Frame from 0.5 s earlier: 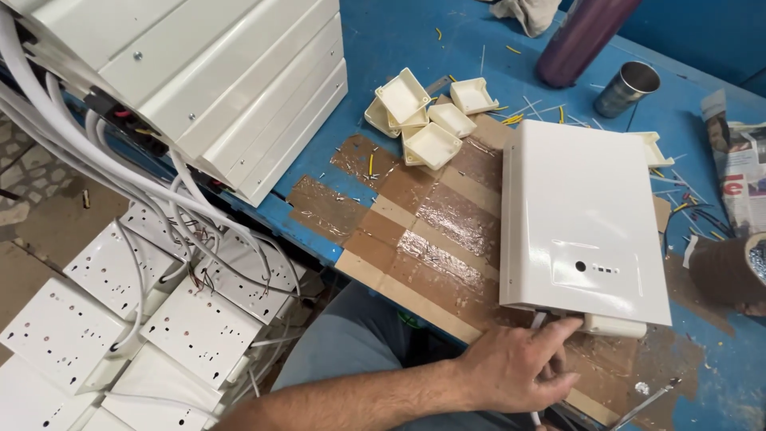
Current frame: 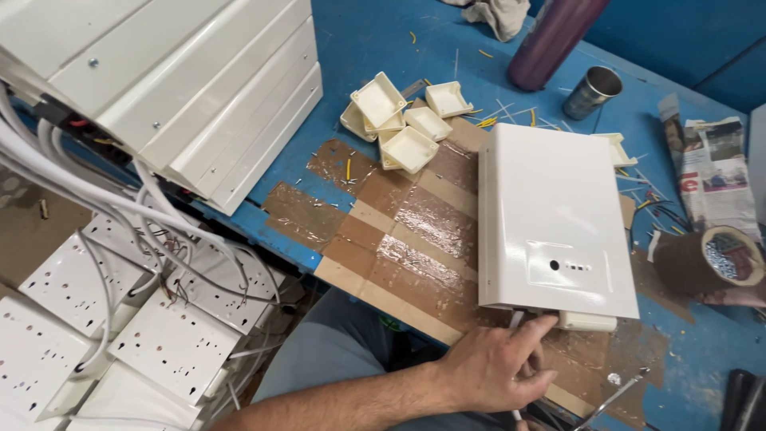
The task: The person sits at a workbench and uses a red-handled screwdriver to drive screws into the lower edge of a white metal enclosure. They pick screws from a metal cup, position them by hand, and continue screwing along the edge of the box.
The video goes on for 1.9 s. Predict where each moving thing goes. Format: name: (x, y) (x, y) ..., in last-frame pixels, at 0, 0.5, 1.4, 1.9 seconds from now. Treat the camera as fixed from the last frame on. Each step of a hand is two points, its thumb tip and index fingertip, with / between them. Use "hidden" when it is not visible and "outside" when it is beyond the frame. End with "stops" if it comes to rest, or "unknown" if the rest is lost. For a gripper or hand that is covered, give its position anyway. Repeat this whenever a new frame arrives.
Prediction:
left hand: (548, 380)/(552, 320) (552, 386)/(556, 329) stops

